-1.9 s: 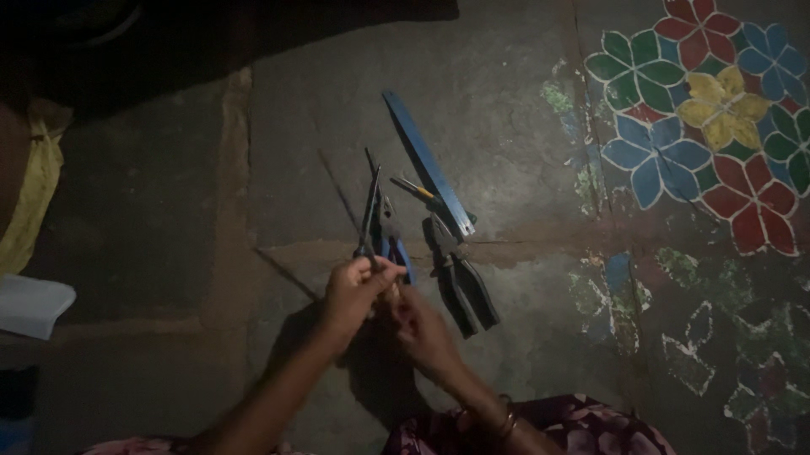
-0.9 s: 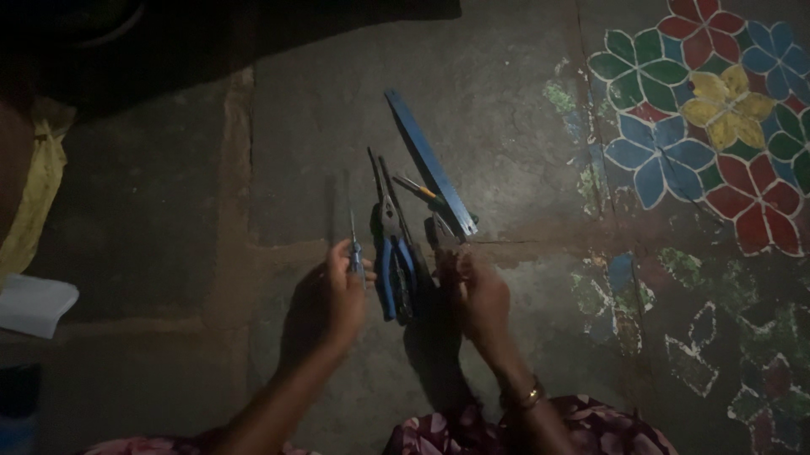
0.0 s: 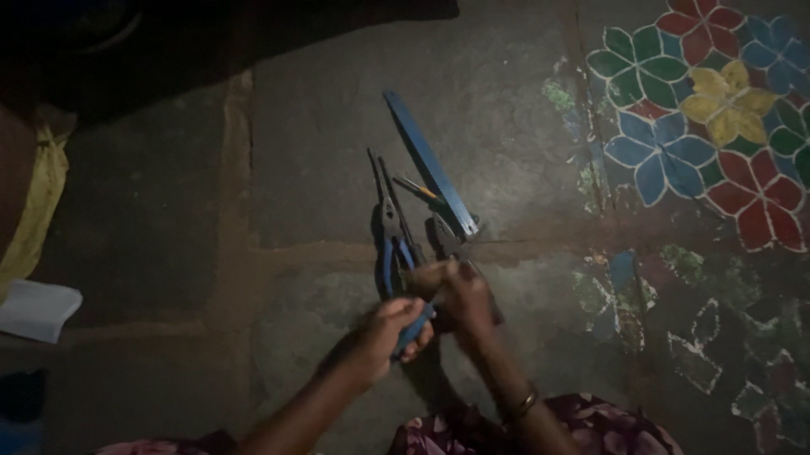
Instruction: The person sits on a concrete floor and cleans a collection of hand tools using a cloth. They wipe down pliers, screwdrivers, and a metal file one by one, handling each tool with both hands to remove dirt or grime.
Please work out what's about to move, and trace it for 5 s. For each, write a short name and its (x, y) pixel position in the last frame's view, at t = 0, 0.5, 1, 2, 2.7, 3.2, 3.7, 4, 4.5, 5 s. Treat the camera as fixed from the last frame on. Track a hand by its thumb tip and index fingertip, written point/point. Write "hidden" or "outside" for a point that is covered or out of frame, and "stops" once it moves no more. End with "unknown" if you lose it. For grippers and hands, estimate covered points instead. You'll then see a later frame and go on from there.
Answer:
blue-handled screwdriver: (430, 307) (433, 302) (347, 251) (343, 261) stops
blue-handled pliers: (395, 249) (395, 249) (395, 249) (389, 254) (452, 303) (449, 302) (455, 313) (448, 306) (446, 324) (454, 323)
small dark red cloth: (433, 278) (468, 265) (417, 290) (418, 287) (460, 255) (459, 270) (494, 278) (517, 282) (444, 295) (502, 268)
left hand: (417, 304)/(421, 318) (429, 299)/(420, 340) (357, 269)/(350, 271) (369, 285)/(361, 273) (432, 310)/(434, 325) (440, 322)/(437, 330) (443, 325)/(437, 330) (439, 327)/(431, 330) (433, 341)/(422, 341) (446, 329)/(437, 346)
right hand: (450, 263)/(434, 275) (479, 254)/(469, 251) (434, 284)/(423, 269) (432, 295)/(423, 283) (468, 258)/(457, 240) (473, 257)/(455, 270) (523, 250)/(499, 263) (546, 247)/(534, 274) (429, 285)/(453, 296) (514, 244)/(504, 262)

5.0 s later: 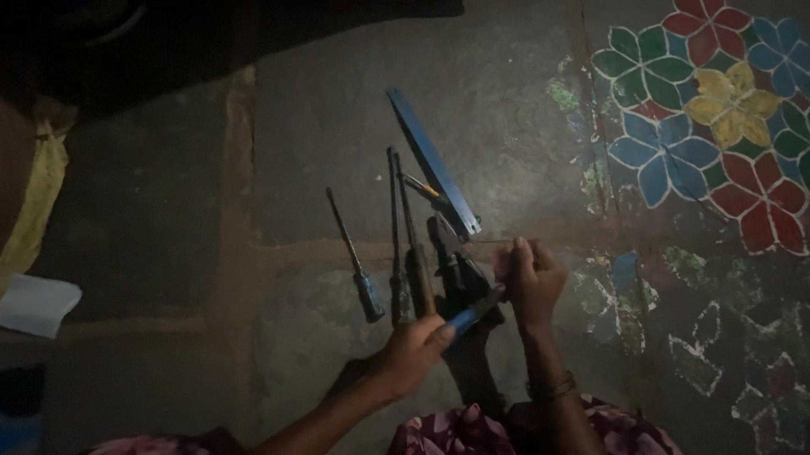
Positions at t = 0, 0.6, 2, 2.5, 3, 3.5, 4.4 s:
blue-handled pliers: (462, 321) (428, 265) (361, 251) stops
wooden-handled metal file: (414, 243) (414, 243) (384, 261) (459, 306) (458, 318) (442, 287) (408, 299)
small dark red cloth: (509, 268) (430, 322) (418, 308) (456, 313) (533, 271) (533, 260) (417, 310)
left hand: (453, 328)/(443, 344) (403, 283)/(415, 303) (397, 273)/(401, 264) (440, 332)/(440, 332) (443, 331)/(428, 339) (429, 304)/(422, 325) (405, 279)/(411, 283)
right hand: (521, 244)/(511, 261) (425, 289)/(418, 291) (416, 307)/(407, 309) (457, 295)/(455, 293) (531, 259)/(528, 265) (557, 241)/(537, 258) (412, 305)/(400, 303)

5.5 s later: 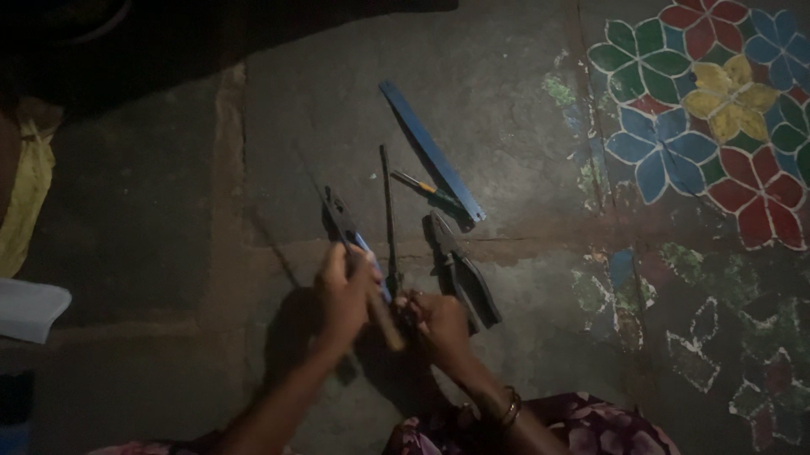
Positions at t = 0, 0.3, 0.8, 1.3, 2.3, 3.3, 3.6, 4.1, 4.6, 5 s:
wooden-handled metal file: (351, 259) (324, 248) (329, 243) stops
long dark-handled screwdriver: (390, 235) (390, 235) (392, 246) (453, 264) (466, 308) (461, 302) (436, 282) (460, 275) (467, 297) (438, 255)
small dark red cloth: (410, 313) (400, 305) (411, 303) (436, 263) (511, 267) (505, 260) (439, 285) (482, 264) (508, 254) (421, 312)
left hand: (366, 255)/(366, 258) (345, 263)/(324, 245) (376, 264)/(373, 252) (422, 306)/(421, 316) (442, 332)/(428, 338) (435, 323)/(433, 346) (416, 304)/(420, 326) (426, 307)/(429, 321) (427, 314)/(435, 334) (409, 292)/(411, 289)
right hand: (408, 299)/(400, 302) (400, 312)/(395, 287) (409, 320)/(399, 295) (440, 270)/(432, 254) (544, 249)/(512, 250) (523, 239)/(495, 242) (445, 267)/(427, 272) (488, 247)/(471, 251) (520, 245)/(505, 245) (415, 286)/(405, 291)

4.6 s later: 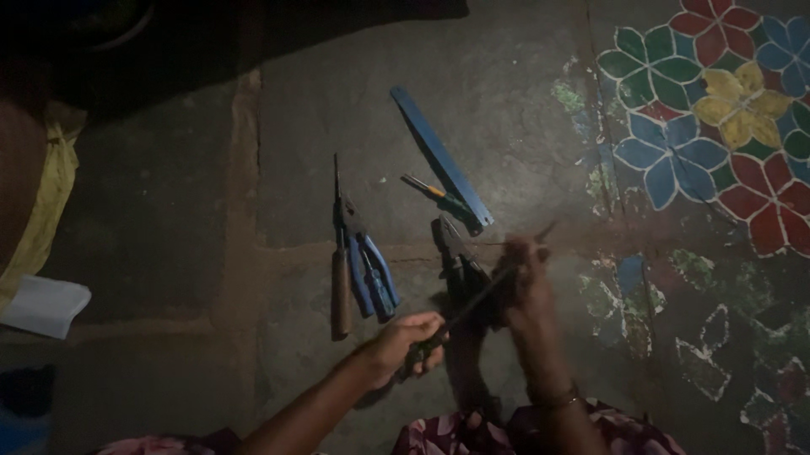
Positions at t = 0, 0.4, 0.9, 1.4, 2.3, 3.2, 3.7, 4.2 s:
long dark-handled screwdriver: (475, 301) (445, 259) (371, 237) (373, 234) stops
black-handled pliers: (464, 265) (464, 265) (450, 249) (452, 254) (394, 281) (418, 335) (426, 349) (422, 352)
small dark red cloth: (516, 259) (429, 316) (464, 282) (458, 285) (422, 315) (428, 287) (456, 288) (463, 291)
left hand: (434, 318)/(442, 338) (416, 296)/(419, 293) (383, 284)/(370, 261) (393, 284)/(381, 261) (409, 282)/(410, 272) (434, 336)/(431, 295) (444, 360)/(442, 312) (444, 364)/(453, 312)
right hand: (528, 250)/(513, 249) (423, 290)/(413, 294) (462, 285)/(471, 277) (458, 294)/(459, 282) (415, 314)/(413, 303) (427, 291)/(416, 281) (461, 269)/(456, 264) (471, 267)/(468, 277)

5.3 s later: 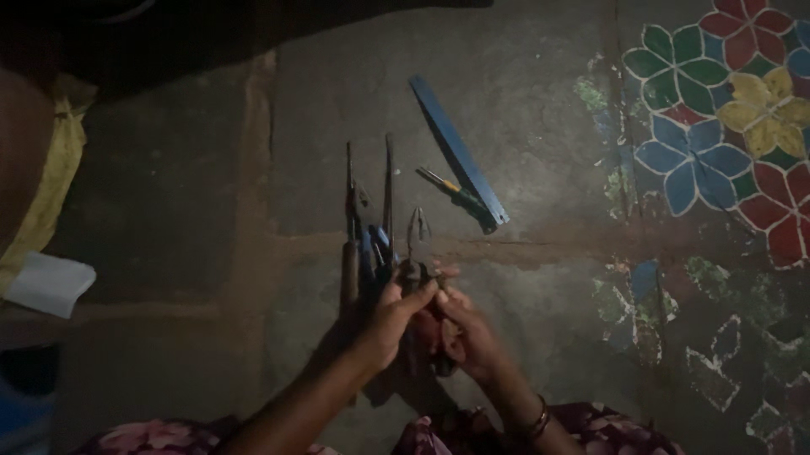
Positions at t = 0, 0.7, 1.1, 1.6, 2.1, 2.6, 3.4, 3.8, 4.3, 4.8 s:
long dark-handled screwdriver: (390, 225) (390, 225) (390, 225) (390, 225) (387, 227) (398, 235) (479, 293) (453, 255) (477, 298) (450, 276)
black-handled pliers: (423, 268) (378, 260) (387, 265) (452, 255) (461, 251) (446, 251) stops
small dark red cloth: (433, 331) (419, 354) (421, 343) (442, 310) (465, 301) (475, 291) (530, 269) (439, 311) (544, 275) (537, 267)
left hand: (432, 281)/(440, 263) (385, 244)/(381, 234) (401, 259)/(394, 248) (416, 272)/(414, 258) (394, 272)/(378, 247) (404, 280)/(397, 256) (436, 314)/(444, 323) (418, 294)/(432, 297) (444, 310)/(436, 323) (424, 298)/(414, 289)
right hand: (442, 290)/(421, 291) (407, 314)/(404, 330) (414, 304)/(414, 328) (455, 276)/(448, 288) (455, 273)/(466, 275) (467, 262)/(469, 272) (541, 248)/(532, 245) (433, 287)/(428, 294) (570, 245)/(549, 253) (577, 248)/(545, 248)

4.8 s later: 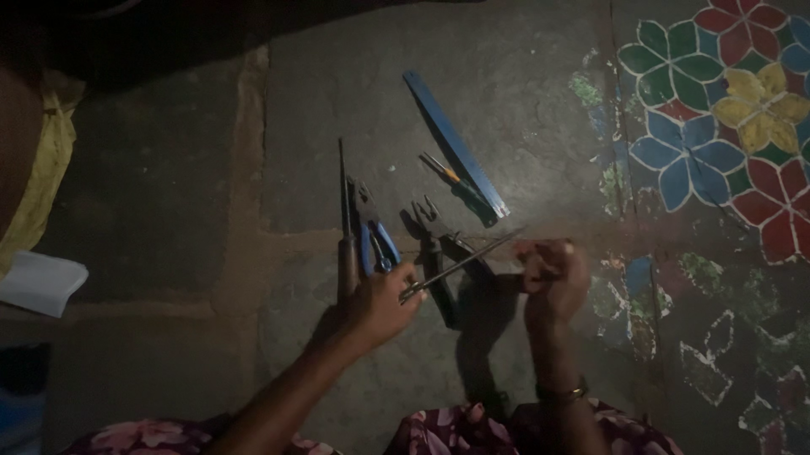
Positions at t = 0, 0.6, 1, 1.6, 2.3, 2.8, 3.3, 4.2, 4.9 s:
small dark red cloth: (534, 263) (453, 262) (444, 261) (483, 251) (484, 244) (449, 264) (473, 258) (482, 254) (492, 251)
left hand: (421, 295)/(411, 286) (421, 292)/(408, 284) (423, 278)/(410, 271) (412, 269)/(401, 267) (416, 269)/(399, 266) (415, 272)/(399, 269) (416, 273)/(399, 273) stops
right hand: (574, 244)/(542, 244) (448, 269)/(447, 259) (456, 268)/(449, 259) (494, 249)/(479, 239) (493, 259)/(485, 230) (461, 265)/(442, 254) (468, 264)/(458, 250) (485, 258)/(471, 245) (493, 248)/(485, 239)

